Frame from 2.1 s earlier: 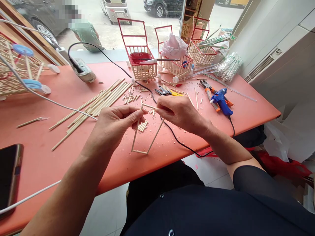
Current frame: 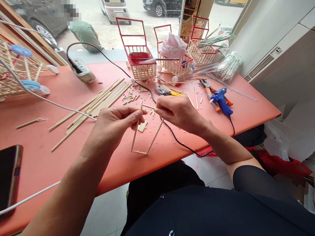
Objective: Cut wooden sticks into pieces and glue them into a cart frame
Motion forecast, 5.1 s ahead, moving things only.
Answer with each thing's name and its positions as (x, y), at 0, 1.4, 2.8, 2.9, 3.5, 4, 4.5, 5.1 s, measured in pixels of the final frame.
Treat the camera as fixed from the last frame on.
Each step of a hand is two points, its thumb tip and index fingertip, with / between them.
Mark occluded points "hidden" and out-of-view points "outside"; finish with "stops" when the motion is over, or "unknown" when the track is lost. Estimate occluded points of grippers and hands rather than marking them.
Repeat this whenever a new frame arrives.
rectangular wooden stick frame: (146, 129) (146, 129) (146, 128) (146, 127) (143, 121) (144, 121) (145, 122) (147, 124)
left hand: (147, 114)/(145, 118) (149, 114)/(144, 119) (147, 109)/(143, 114) (146, 109)/(142, 113) (139, 105)/(137, 108) (140, 105)/(138, 108) (140, 105)/(138, 109) (139, 103)/(135, 111)
right hand: (156, 107)/(164, 115) (156, 107)/(165, 115) (148, 100)/(160, 111) (147, 99)/(159, 110) (140, 91)/(153, 101) (139, 93)/(151, 100) (138, 93)/(150, 101) (140, 95)/(151, 103)

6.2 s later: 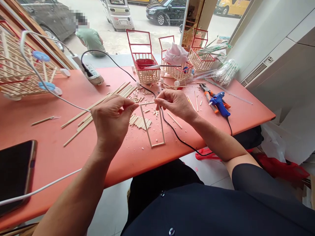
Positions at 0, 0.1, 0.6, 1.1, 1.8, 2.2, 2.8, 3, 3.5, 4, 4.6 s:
left hand: (137, 104)/(137, 107) (136, 103)/(137, 107) (134, 104)/(133, 90) (158, 118)/(147, 93) (125, 99)/(107, 76) (131, 101)/(129, 85) (61, 72)/(57, 96) (94, 77)/(87, 95) (109, 82)/(103, 96) (133, 104)/(125, 87) (147, 110)/(144, 109)

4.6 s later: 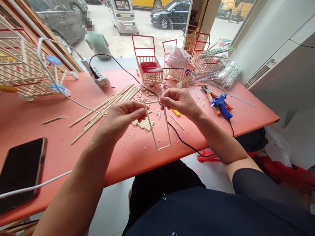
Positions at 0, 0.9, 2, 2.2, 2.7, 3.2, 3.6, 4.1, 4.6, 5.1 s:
left hand: (150, 111)/(146, 110) (142, 115)/(139, 92) unknown

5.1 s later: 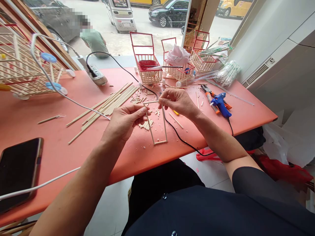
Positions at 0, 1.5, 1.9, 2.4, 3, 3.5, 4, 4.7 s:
left hand: (154, 109)/(148, 109) (153, 110)/(147, 109) (152, 109)/(147, 108) (153, 109)/(147, 109) (152, 108)/(147, 109) (139, 96)/(132, 94) (145, 104)/(138, 105) (147, 100)/(140, 104)
right hand: (152, 100)/(161, 103) (155, 93)/(162, 102) (152, 96)/(162, 102) (152, 97)/(160, 103) (151, 96)/(160, 102) stops

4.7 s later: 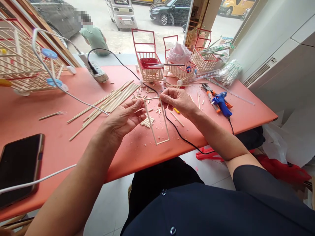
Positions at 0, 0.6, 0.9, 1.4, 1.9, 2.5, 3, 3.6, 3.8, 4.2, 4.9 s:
left hand: (148, 98)/(142, 102) (141, 95)/(133, 94) (145, 97)/(138, 97) (151, 104)/(144, 108) (130, 89)/(125, 95) (149, 107)/(145, 104) (151, 107)/(144, 110) (141, 98)/(135, 97) (144, 100)/(134, 98) (149, 102)/(138, 103) (147, 100)/(137, 102)

